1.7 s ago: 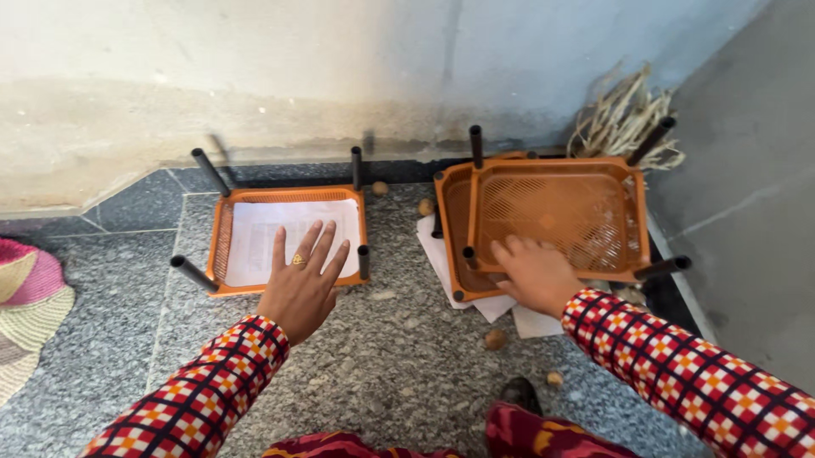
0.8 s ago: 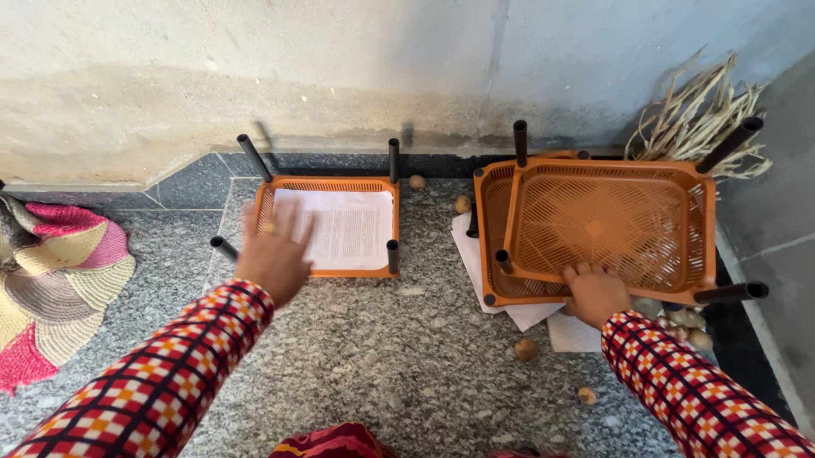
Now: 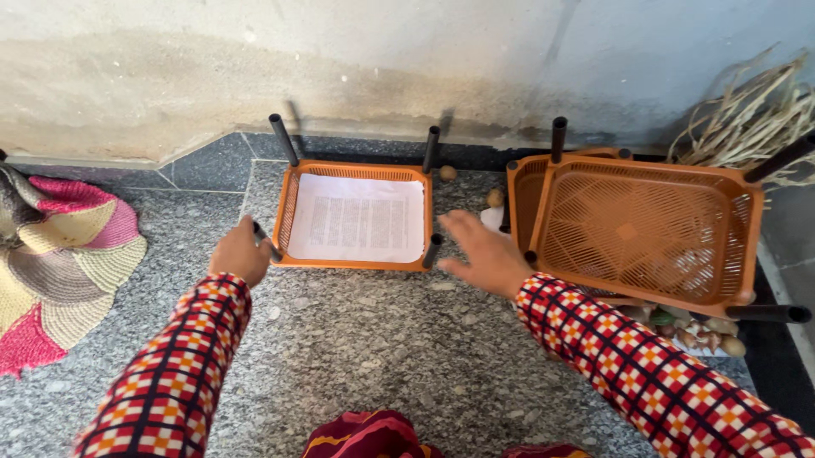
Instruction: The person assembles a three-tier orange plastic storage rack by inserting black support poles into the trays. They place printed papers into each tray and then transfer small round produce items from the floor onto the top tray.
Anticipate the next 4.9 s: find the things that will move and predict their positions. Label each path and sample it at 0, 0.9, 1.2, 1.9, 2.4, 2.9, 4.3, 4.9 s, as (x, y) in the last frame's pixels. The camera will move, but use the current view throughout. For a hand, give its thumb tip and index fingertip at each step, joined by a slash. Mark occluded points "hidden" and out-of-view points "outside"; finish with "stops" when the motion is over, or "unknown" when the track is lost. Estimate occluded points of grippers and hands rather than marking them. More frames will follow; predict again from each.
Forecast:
orange tray lined with printed paper: (354, 218) (374, 227) (374, 227) (374, 227) (374, 227) (374, 227) (314, 212) (291, 229)
orange tray with four black poles: (643, 233) (632, 235) (632, 234) (685, 195) (613, 145) (446, 156) (575, 191) (504, 231)
long black support pole: (264, 240) (274, 251) (278, 254) (278, 254) (278, 254) (278, 254) (210, 210) (271, 236)
left hand: (265, 238)/(248, 229) (324, 267)/(311, 225) (352, 272)/(346, 230) (352, 285)/(346, 240) (324, 262)/(302, 196) (301, 215)/(287, 143) (233, 214)/(222, 223) (293, 241)/(287, 241)
right hand: (446, 263)/(447, 219) (575, 275)/(593, 260) (618, 307)/(617, 291) (695, 251)/(699, 246) (638, 227)/(649, 212) (485, 224)/(498, 208) (591, 261)/(597, 249) (530, 288)/(527, 278)

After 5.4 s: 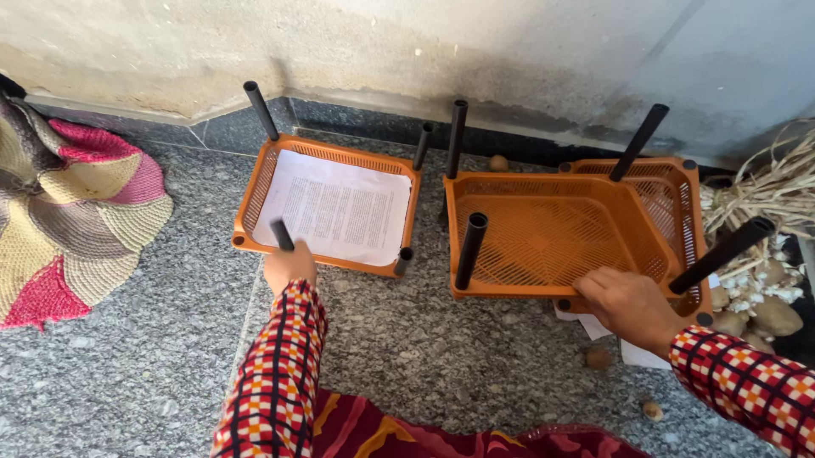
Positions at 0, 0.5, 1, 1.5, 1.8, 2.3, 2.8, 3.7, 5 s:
orange tray lined with printed paper: (332, 206) (327, 201) (256, 173) (253, 162) (269, 198) (292, 203) (302, 196) (314, 203) (314, 203)
orange tray with four black poles: (558, 235) (538, 234) (514, 226) (470, 217) (472, 222) (480, 218) stops
long black support pole: (284, 242) (312, 264) (258, 241) (250, 232) (265, 266) (286, 267) (291, 267) (312, 240) (334, 180)
left hand: (304, 239)/(301, 258) (316, 247)/(319, 257) (260, 222)/(264, 231) (253, 217)/(254, 221) (267, 248)/(270, 253) (288, 249)/(289, 256) (296, 246)/(297, 255) (325, 239)/(309, 256) (353, 188)/(345, 199)
right hand: (584, 298)/(580, 288) (566, 300)/(564, 287) (538, 291)/(537, 283) (483, 279)/(479, 275) (474, 288)/(477, 274) (560, 312)/(568, 315) (564, 235)/(565, 226) (555, 232)/(557, 221) (644, 131)/(645, 133)

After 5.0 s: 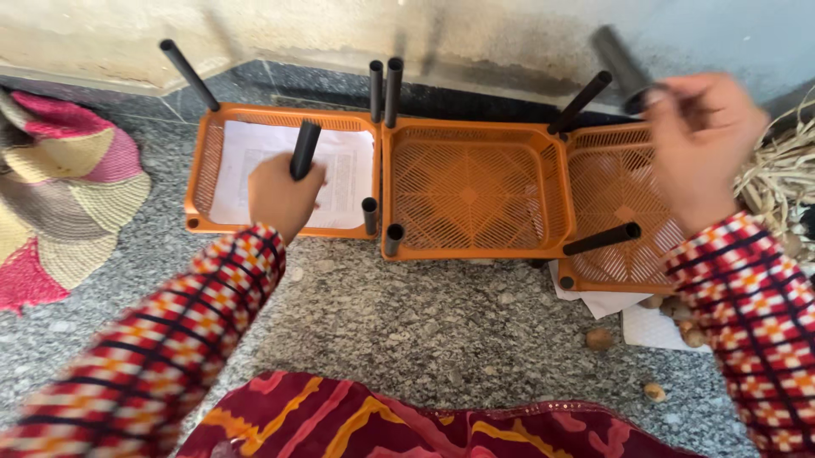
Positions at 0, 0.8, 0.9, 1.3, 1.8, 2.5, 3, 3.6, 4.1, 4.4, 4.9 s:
orange tray lined with printed paper: (288, 173) (288, 173) (288, 173) (288, 173) (288, 173) (288, 173) (288, 173) (288, 173) (286, 176) (270, 168) (232, 163)
orange tray with four black poles: (471, 192) (471, 192) (478, 199) (477, 200) (468, 200) (467, 213) (472, 213) (479, 209) (474, 206) (469, 198) (472, 167)
long black support pole: (303, 155) (330, 253) (340, 253) (369, 258) (374, 262) (378, 270) (374, 265) (306, 231) (282, 240) (263, 216) (215, 211)
short black support pole: (621, 70) (335, 256) (343, 255) (366, 272) (370, 273) (361, 325) (378, 280) (380, 274) stops
left hand: (325, 164)/(319, 177) (365, 261)/(358, 258) (368, 266)/(360, 261) (375, 287)/(365, 273) (386, 286)/(377, 269) (393, 283)/(386, 271) (382, 277)/(377, 265) (313, 240)/(268, 223) (301, 231)/(287, 237) (278, 203)/(275, 218) (229, 194)/(235, 206)
right hand: (653, 92)/(654, 94) (427, 274)/(440, 241) (440, 270)/(450, 250) (451, 262)/(455, 250) (442, 264)/(446, 252) (441, 281)/(443, 270) (443, 284)/(445, 270) (452, 284)/(449, 268) (468, 278)/(471, 261) (463, 269)/(467, 256) (460, 231)/(465, 225)

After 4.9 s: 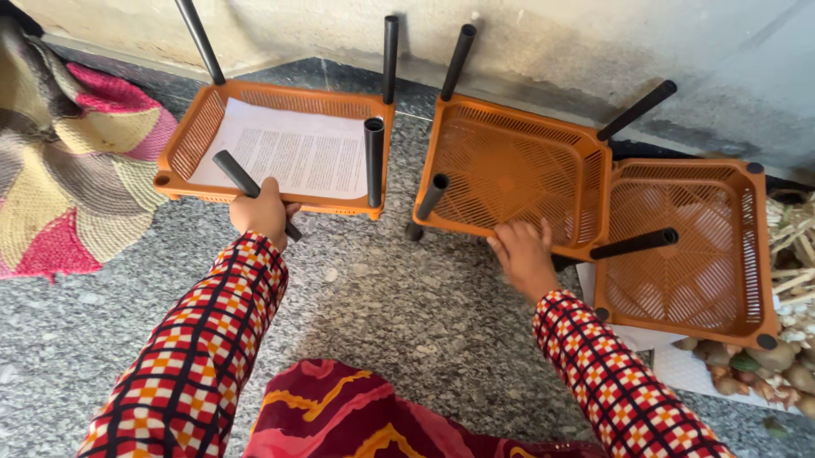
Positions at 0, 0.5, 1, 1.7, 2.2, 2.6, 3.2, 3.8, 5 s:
orange tray lined with printed paper: (283, 148) (259, 128) (359, 89) (516, 97) (479, 90) (468, 98) (502, 129) (530, 148) (524, 148)
orange tray with four black poles: (514, 177) (494, 186) (467, 218) (449, 213) stops
long black support pole: (255, 193) (221, 197) (261, 193) (379, 209) (348, 224) (368, 209) (440, 225) (335, 210) (348, 214)
left hand: (271, 178)/(273, 191) (235, 182)/(243, 194) (284, 179)/(295, 192) (400, 196)/(396, 202) (372, 213)/(368, 217) (390, 195)/(383, 202) (463, 214)/(445, 211) (356, 227)/(345, 215) (356, 191)/(370, 197)
right hand: (491, 239)/(497, 234) (470, 245)/(478, 243) (444, 271)/(449, 265) (551, 185)/(548, 175) (538, 187)/(533, 170) (557, 193)/(561, 180) (608, 180)/(591, 178) (632, 160)/(609, 164) (635, 150)/(614, 157)

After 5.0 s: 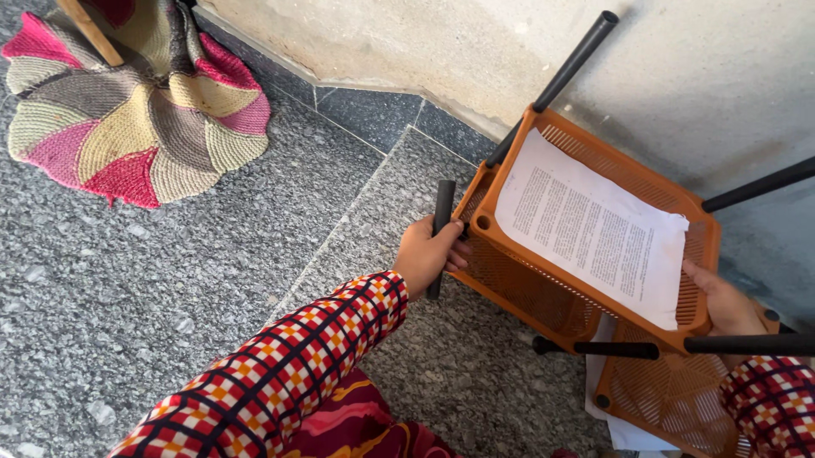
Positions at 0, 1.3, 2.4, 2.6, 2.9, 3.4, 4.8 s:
orange tray lined with printed paper: (592, 232) (591, 222) (579, 196) (580, 186) (584, 186) (591, 188) (601, 205)
long black support pole: (439, 238) (437, 233) (426, 217) (431, 203) (433, 198) (440, 200) (451, 210)
left hand: (457, 222)/(461, 230) (467, 214)/(459, 229) (456, 196)/(446, 211) (461, 182)/(450, 200) (464, 177)/(453, 194) (472, 179)/(461, 195) (479, 219)/(460, 217)
right hand: (690, 264)/(666, 265) (673, 290)/(632, 285) (690, 210)/(687, 194) (689, 205)/(687, 189) (692, 204)/(685, 187) (699, 211)/(663, 212) (686, 280)/(665, 287)

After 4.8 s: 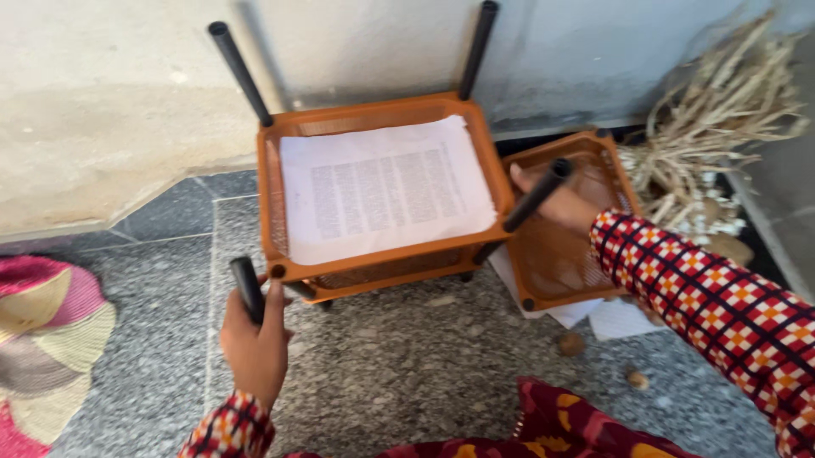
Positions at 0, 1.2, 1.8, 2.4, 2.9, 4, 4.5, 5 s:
orange tray with black corner caps: (567, 224) (579, 208) (631, 202) (669, 181) (687, 159) (688, 113) (665, 122) (627, 132)
long black support pole: (251, 295) (515, 325) (476, 333) (238, 249) (235, 245) (260, 248) (254, 247) (246, 240)
left hand: (278, 285)/(275, 289) (529, 338)/(515, 325) (491, 352)/(477, 331) (253, 247)/(233, 238) (247, 241)/(224, 239) (273, 254)/(254, 246) (269, 255)/(252, 245) (273, 255)/(245, 236)
right hand: (514, 180)/(511, 193) (624, 250)/(626, 256) (694, 241)/(678, 255) (727, 222)/(700, 234) (751, 225)/(714, 226) (797, 213)/(745, 222) (782, 215)/(739, 224) (741, 216)/(705, 230)

